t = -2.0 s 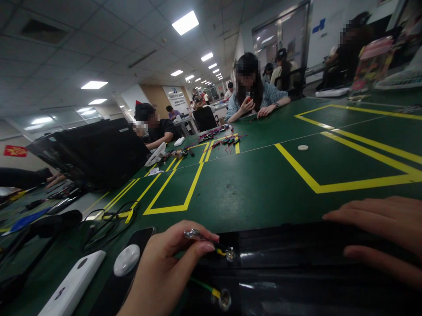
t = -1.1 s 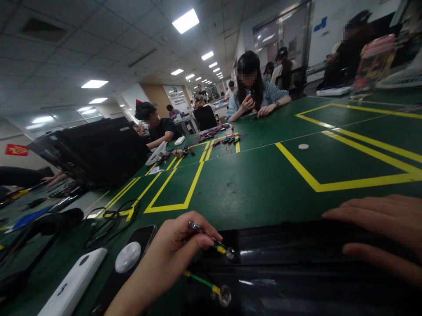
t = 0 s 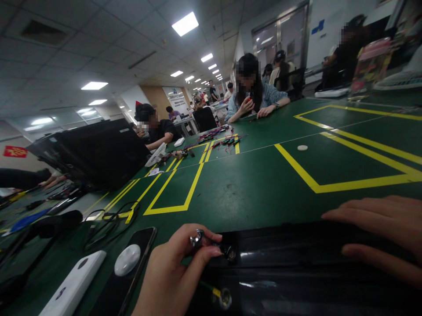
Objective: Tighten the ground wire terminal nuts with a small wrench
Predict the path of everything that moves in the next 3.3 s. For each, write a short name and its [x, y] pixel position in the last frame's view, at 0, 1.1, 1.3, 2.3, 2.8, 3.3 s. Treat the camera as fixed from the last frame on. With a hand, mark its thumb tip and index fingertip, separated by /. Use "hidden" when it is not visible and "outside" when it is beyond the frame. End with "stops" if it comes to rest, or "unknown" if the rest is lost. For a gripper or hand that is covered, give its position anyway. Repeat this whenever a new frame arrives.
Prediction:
small silver wrench: [208, 243] [199, 236] [206, 245] [210, 240] [209, 238] [201, 220]
left hand: [210, 243]/[214, 241] [202, 237]/[200, 233] [208, 245]/[208, 240] [214, 241]/[217, 240] [214, 239]/[218, 239] [205, 221]/[202, 227]
right hand: [353, 257]/[325, 217] [349, 257]/[323, 217] [349, 255]/[325, 215] [342, 255]/[322, 212] [342, 251]/[325, 216] [340, 247]/[323, 216]

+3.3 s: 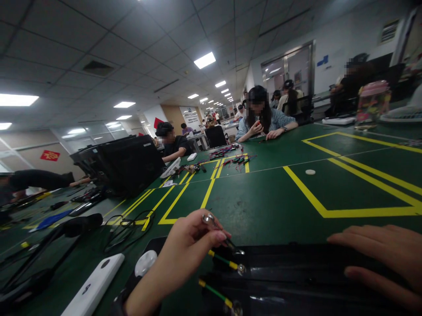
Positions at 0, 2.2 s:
small silver wrench: [218, 231] [210, 237]
left hand: [221, 233]/[219, 237] [211, 235]/[213, 232]

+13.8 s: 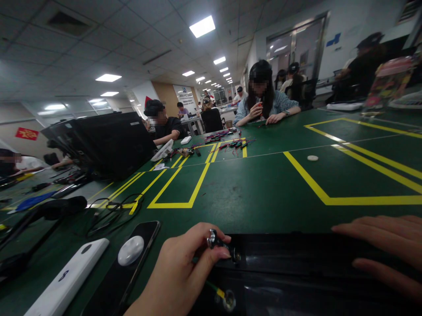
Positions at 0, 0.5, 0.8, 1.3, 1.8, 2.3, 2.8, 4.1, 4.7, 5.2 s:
small silver wrench: [220, 243] [220, 240] [220, 240] [209, 238] [219, 247] [219, 243] [209, 234] [219, 237] [209, 234] [219, 244]
left hand: [219, 244]/[227, 246] [217, 240]/[226, 244] [218, 242]/[229, 245] [208, 235]/[212, 235] [219, 245]/[224, 246] [218, 242]/[225, 245] [207, 232]/[217, 231] [219, 235]/[227, 245] [206, 230]/[213, 229] [218, 242]/[226, 243]

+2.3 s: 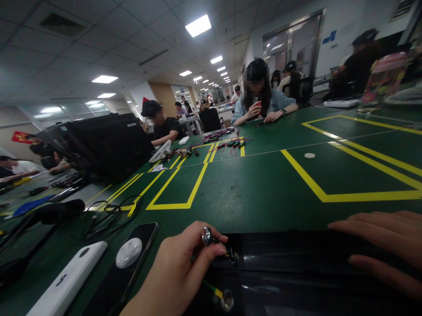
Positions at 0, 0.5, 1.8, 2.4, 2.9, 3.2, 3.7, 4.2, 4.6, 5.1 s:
small silver wrench: [216, 243] [206, 234] [215, 237] [205, 235] [216, 244] [216, 243] [217, 242] [217, 243] [218, 245] [219, 246]
left hand: [215, 243]/[222, 245] [203, 232]/[213, 232] [215, 235]/[224, 245] [202, 231]/[209, 229] [215, 243]/[223, 243] [213, 243]/[223, 244] [214, 242]/[226, 245] [215, 243]/[226, 245] [217, 247]/[225, 244] [215, 247]/[227, 247]

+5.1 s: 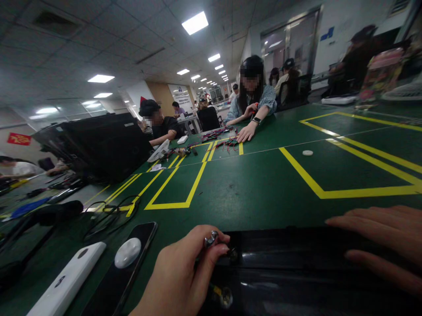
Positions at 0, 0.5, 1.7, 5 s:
small silver wrench: [218, 244] [210, 237] [215, 243] [215, 242]
left hand: [214, 245]/[226, 245] [208, 236]/[218, 235] [214, 243]/[219, 243] [212, 242]/[219, 240]

